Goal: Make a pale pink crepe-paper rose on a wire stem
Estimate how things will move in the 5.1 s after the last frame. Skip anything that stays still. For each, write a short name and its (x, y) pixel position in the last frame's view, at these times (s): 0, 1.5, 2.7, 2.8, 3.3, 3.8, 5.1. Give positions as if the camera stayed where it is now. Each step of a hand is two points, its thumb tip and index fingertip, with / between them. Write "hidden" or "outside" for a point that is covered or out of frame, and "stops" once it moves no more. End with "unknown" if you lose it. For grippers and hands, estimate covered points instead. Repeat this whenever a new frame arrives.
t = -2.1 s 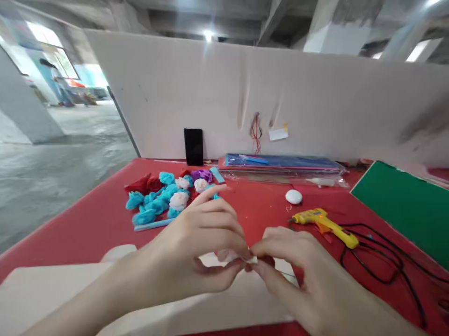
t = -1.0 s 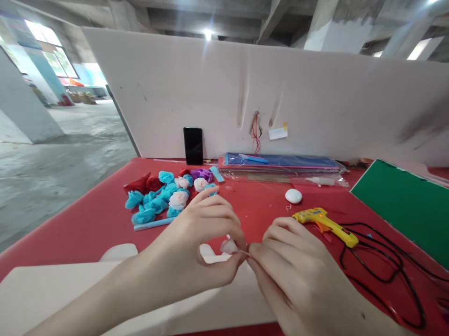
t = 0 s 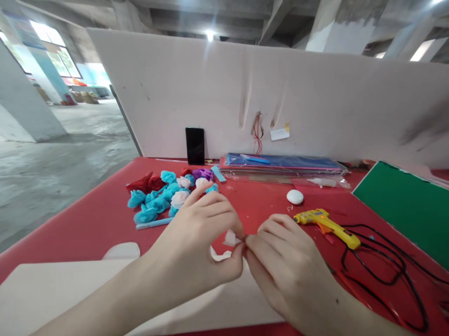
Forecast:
pale pink crepe-paper rose on a wire stem: (231, 239) (245, 267) (257, 275) (258, 273) (254, 256) (255, 244) (252, 248)
left hand: (230, 237)/(231, 249) (237, 243)/(240, 272) (239, 256)/(255, 271) (241, 261)/(255, 278) (255, 249)/(242, 268) (245, 241)/(242, 261) (204, 291)/(256, 280)
right hand: (251, 242)/(245, 261) (245, 257)/(274, 297) (262, 271)/(275, 314) (262, 271)/(273, 313) (262, 260)/(270, 311) (254, 248)/(260, 299) (250, 262)/(245, 317)

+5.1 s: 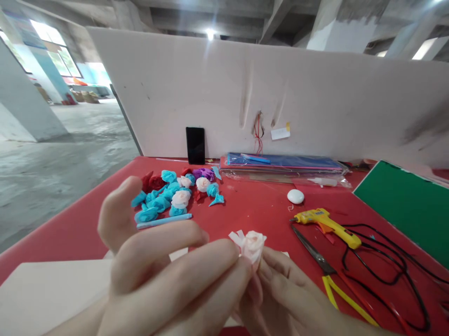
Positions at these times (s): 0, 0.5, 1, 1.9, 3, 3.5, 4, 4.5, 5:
pale pink crepe-paper rose on a wire stem: (253, 247) (259, 241) (262, 247) (266, 248) (257, 250) (257, 252) (269, 249) (268, 249) (280, 260)
left hand: (205, 291)/(257, 279) (264, 280)/(276, 262) (244, 246)/(247, 263) (253, 245)/(254, 256) (248, 268)/(254, 272) unknown
right hand: (251, 262)/(246, 317) (252, 249)/(240, 291) (255, 256)/(231, 306) (260, 257)/(251, 296) (250, 262)/(253, 302) (253, 267)/(247, 308) (262, 250)/(264, 301) (262, 246)/(254, 275) (268, 257)/(264, 278)

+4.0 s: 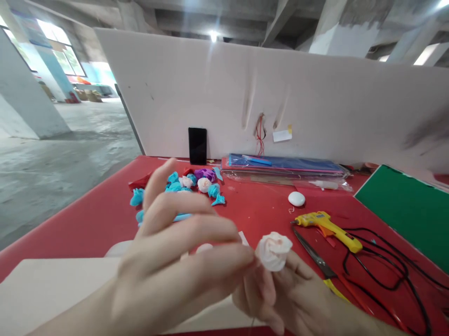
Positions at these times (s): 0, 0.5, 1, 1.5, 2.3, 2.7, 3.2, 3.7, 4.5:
pale pink crepe-paper rose on a wire stem: (274, 251) (272, 250) (284, 262) (280, 251) (257, 234) (257, 240) (253, 254) (256, 248) (255, 251)
left hand: (236, 254)/(250, 279) (256, 247)/(260, 273) (273, 257)/(269, 283) (265, 248)/(260, 270) (242, 223)/(242, 241) (237, 224)/(239, 247) (228, 238)/(239, 257) (243, 267)/(244, 265) (217, 258)/(247, 255)
right hand: (267, 251)/(268, 302) (266, 248)/(257, 276) (272, 259)/(267, 279) (283, 253)/(283, 281) (257, 235)/(271, 280) (258, 235)/(265, 283) (256, 258)/(245, 304) (252, 252)/(245, 297) (252, 260)/(240, 304)

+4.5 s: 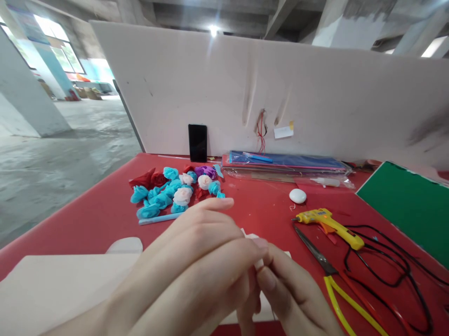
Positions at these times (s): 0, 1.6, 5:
pale pink crepe-paper rose on a wire stem: (256, 249) (261, 251) (268, 221)
left hand: (217, 255)/(247, 253) (248, 244)/(246, 255) unknown
right hand: (253, 258)/(241, 302) (267, 271)/(226, 289) (269, 221)/(272, 271)

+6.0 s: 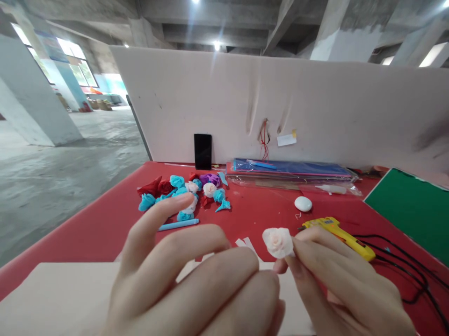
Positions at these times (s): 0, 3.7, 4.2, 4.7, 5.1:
pale pink crepe-paper rose on a wire stem: (279, 243) hidden hidden (268, 249) (264, 260)

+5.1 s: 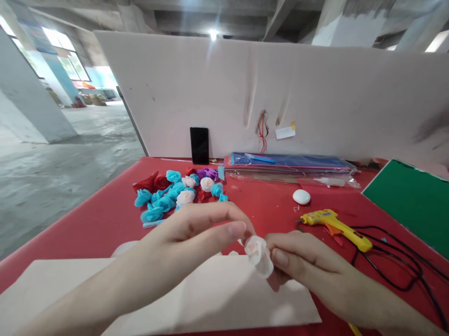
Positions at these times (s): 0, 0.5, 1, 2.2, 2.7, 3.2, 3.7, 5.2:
pale pink crepe-paper rose on a wire stem: (259, 255) (268, 294) (281, 330) (291, 328) (268, 328) (273, 330) (271, 334) (258, 331)
left hand: (249, 224)/(255, 254) (266, 263)/(266, 287) (282, 293)/outside (279, 318)/(259, 330) (249, 280)/(259, 305) (261, 311)/(264, 320) (249, 331)/(264, 335) unknown
right hand: (259, 252)/(274, 301) (261, 292)/(305, 313) (290, 311)/outside (286, 317)/(276, 325) (268, 310)/(307, 335) (275, 329)/outside outside (266, 328)/(304, 321)

